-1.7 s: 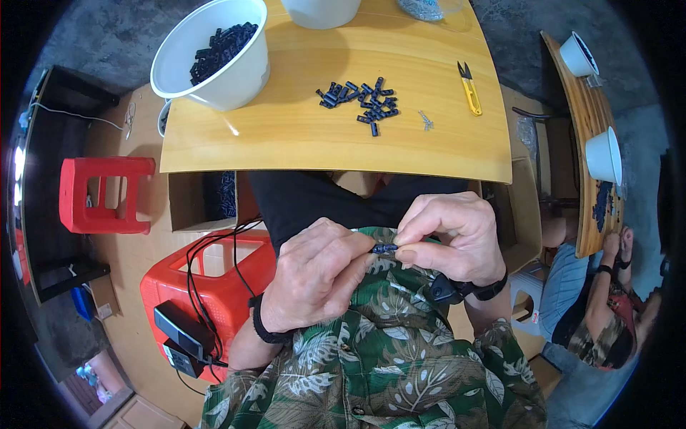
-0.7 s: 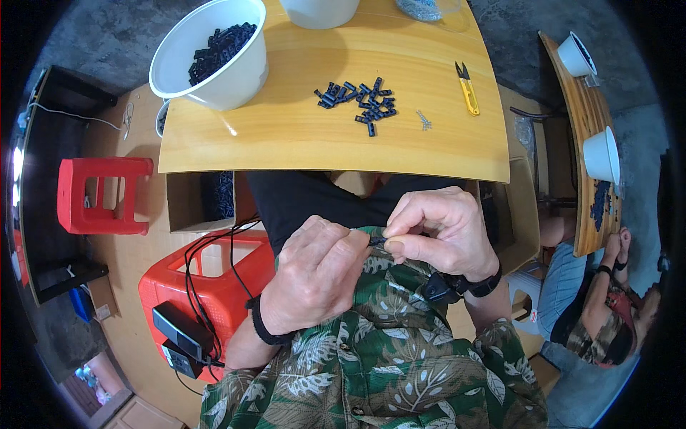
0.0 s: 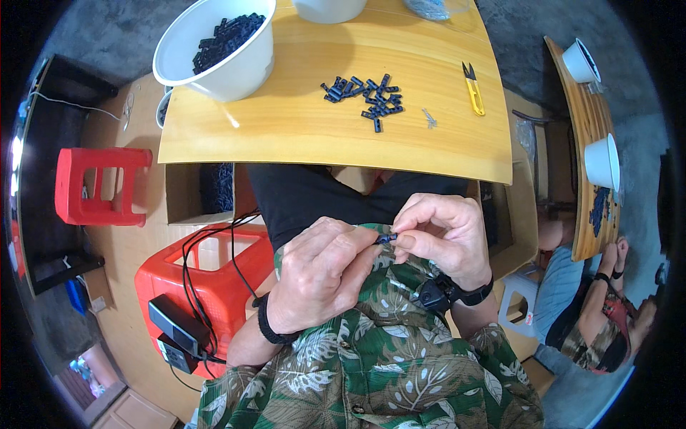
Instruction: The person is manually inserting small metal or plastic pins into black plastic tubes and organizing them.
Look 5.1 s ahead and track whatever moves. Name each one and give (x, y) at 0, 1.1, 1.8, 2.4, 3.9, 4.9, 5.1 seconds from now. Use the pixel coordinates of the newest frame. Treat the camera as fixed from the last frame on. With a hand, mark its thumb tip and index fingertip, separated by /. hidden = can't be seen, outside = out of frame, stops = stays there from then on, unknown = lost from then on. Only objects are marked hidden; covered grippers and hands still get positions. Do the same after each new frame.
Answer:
black plastic tube: (383, 239) (387, 241) (390, 248) (392, 260) hidden hidden hidden
black plastic pin: (393, 236) (399, 239) (398, 249) hidden hidden hidden hidden
left hand: (373, 251)/(371, 234) (382, 254)/(384, 234) (381, 257)/(387, 239) (389, 271)/(392, 252) (388, 260)/(389, 244) (169, 215)/(188, 209) outside
right hand: (397, 236)/(397, 232) (398, 244)/(403, 235) (401, 256)/(388, 237) (404, 284)/(363, 240) (398, 267)/(343, 232) (402, 181)/(393, 190) (394, 178)/(386, 189)

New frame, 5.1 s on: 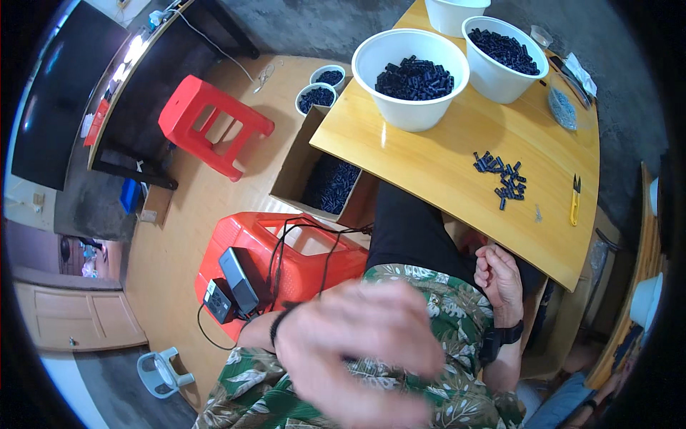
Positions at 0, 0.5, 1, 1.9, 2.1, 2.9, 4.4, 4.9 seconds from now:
left hand: (390, 406)/(410, 401) outside (292, 413)/outside (303, 413)/outside (288, 405)/outside (405, 360)/(452, 316) (454, 238)/(453, 199) (464, 250)/(479, 207)
right hand: (490, 249)/(480, 254) (507, 253)/(499, 258) (498, 171)/(498, 166) (480, 183)/(480, 179) (474, 197)/(478, 195) (487, 168)/(486, 165) (499, 176)/(497, 178) (494, 176)/(495, 172)

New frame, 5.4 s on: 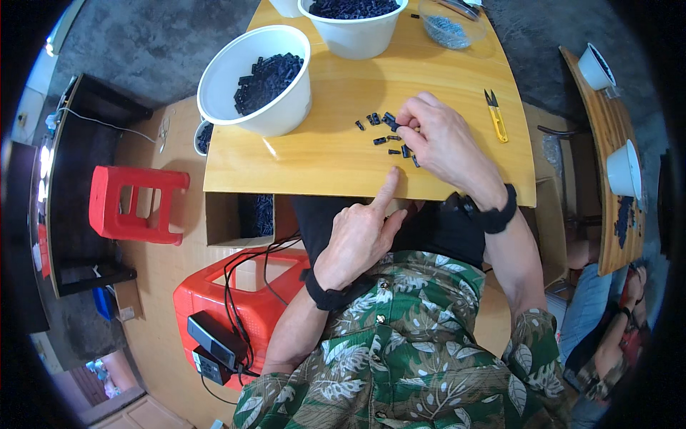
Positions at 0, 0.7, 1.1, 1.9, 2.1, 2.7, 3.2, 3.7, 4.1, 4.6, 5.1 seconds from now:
black plastic tube: (397, 127) (418, 247) (407, 245) (401, 242) (402, 241) (401, 240) (401, 241) (410, 252) (412, 263) stops
small metal spring: hidden hidden hidden hidden hidden hidden (463, 154) (463, 216) (435, 249) (428, 258) (420, 256)
left hand: (396, 216)/(389, 169) (404, 263)/(413, 235) (397, 258)/(405, 244) (396, 248)/(395, 238) (395, 246)/(396, 238) (395, 247)/(393, 238) (395, 248)/(394, 238) (404, 260)/(404, 248) (407, 272)/(409, 256) (409, 269)/(409, 255) (402, 267)/(407, 255)
right hand: (406, 129)/(406, 124) (423, 251)/(419, 244) (414, 250)/(414, 246) (463, 159)/(464, 152) (464, 156)/(466, 154) (473, 165)/(475, 163) (470, 162)/(470, 155) (465, 216)/(464, 212) (438, 254)/(442, 248) (434, 258)/(437, 249) (429, 257)/(432, 249)

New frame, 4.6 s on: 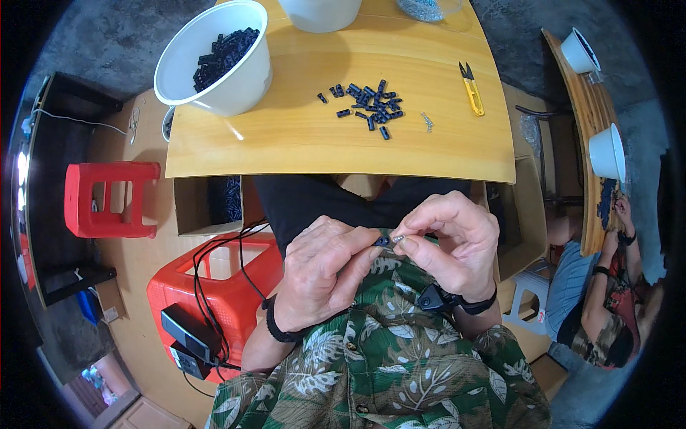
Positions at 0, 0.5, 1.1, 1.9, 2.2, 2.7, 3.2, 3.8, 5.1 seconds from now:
black plastic tube: (382, 241) (381, 238) (385, 245) (369, 224) (363, 221) (360, 221) (360, 221) (373, 246) (380, 258)
black plastic pin: (360, 115) (360, 115) (360, 115) (360, 115) (360, 115) (360, 115) (378, 159) (404, 231) (393, 258)
left hand: (378, 250)/(376, 236) (370, 249)/(374, 235) (370, 251)/(376, 240) (365, 235)/(366, 221) (357, 231)/(355, 219) (354, 229)/(352, 220) (352, 230)/(350, 221) (370, 254)/(366, 242) (374, 265)/(373, 253)
right hand: (404, 238)/(408, 228) (399, 237)/(401, 228) (399, 241)/(396, 223) (376, 226)/(377, 225) (371, 210)/(374, 208) (375, 118)/(373, 116) (370, 111)/(377, 107) (412, 227)/(403, 217) (403, 263)/(407, 253)

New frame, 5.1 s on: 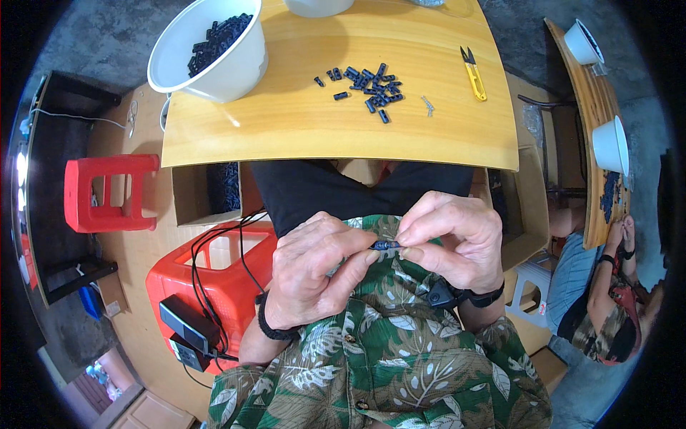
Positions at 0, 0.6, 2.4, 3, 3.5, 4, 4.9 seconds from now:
black plastic tube: (379, 246) (374, 242) (377, 224) (374, 166) (382, 186) (384, 211) (322, 183)
black plastic pin: (393, 246) (382, 242) (384, 224) (378, 166) (388, 186) hidden hidden
left hand: (373, 253)/(372, 241) (367, 250)/(366, 238) (371, 236)/(372, 223) (370, 179)/(367, 163) (376, 199)/(376, 178) (379, 221)/(383, 200) (318, 195)/(314, 183)
right hand: (404, 251)/(407, 240) (397, 245)/(393, 240) (394, 222)/(390, 220) (387, 162)/(385, 163) (393, 182)/(377, 179) (392, 220)/(369, 208) (384, 158)/(380, 153)

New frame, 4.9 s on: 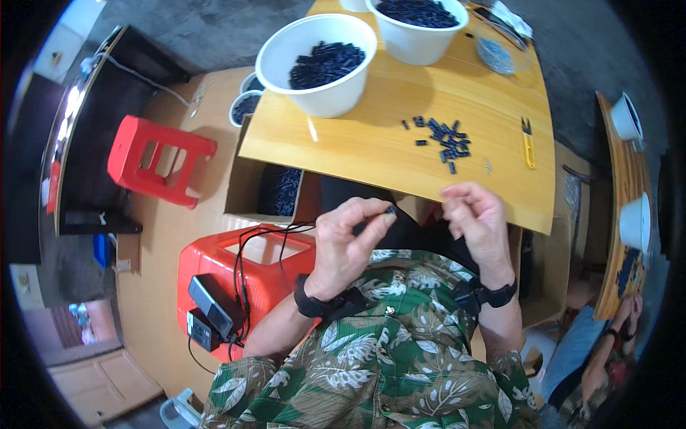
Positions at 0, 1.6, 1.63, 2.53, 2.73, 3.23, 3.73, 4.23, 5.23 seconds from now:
black plastic tube: hidden (463, 237) (461, 241) (445, 235) (442, 234) (446, 240) (436, 232) (436, 233) (440, 250)
small metal spring: hidden hidden hidden hidden hidden hidden (489, 171) (485, 168) (478, 240)
left hand: (385, 219)/(384, 208) (428, 243)/(434, 230) (431, 246)/(436, 231) (437, 246)/(440, 227) (435, 246)/(437, 228) (437, 250)/(442, 234) (426, 238)/(430, 227) (426, 240)/(428, 229) (433, 258)/(436, 244)
right hand: (447, 201)/(442, 196) (468, 240)/(463, 231) (465, 243)/(462, 233) (453, 227)/(444, 229) (457, 229)/(445, 232) (452, 242)/(452, 237) (489, 187)/(492, 186) (487, 173)/(491, 174) (479, 242)/(477, 232)

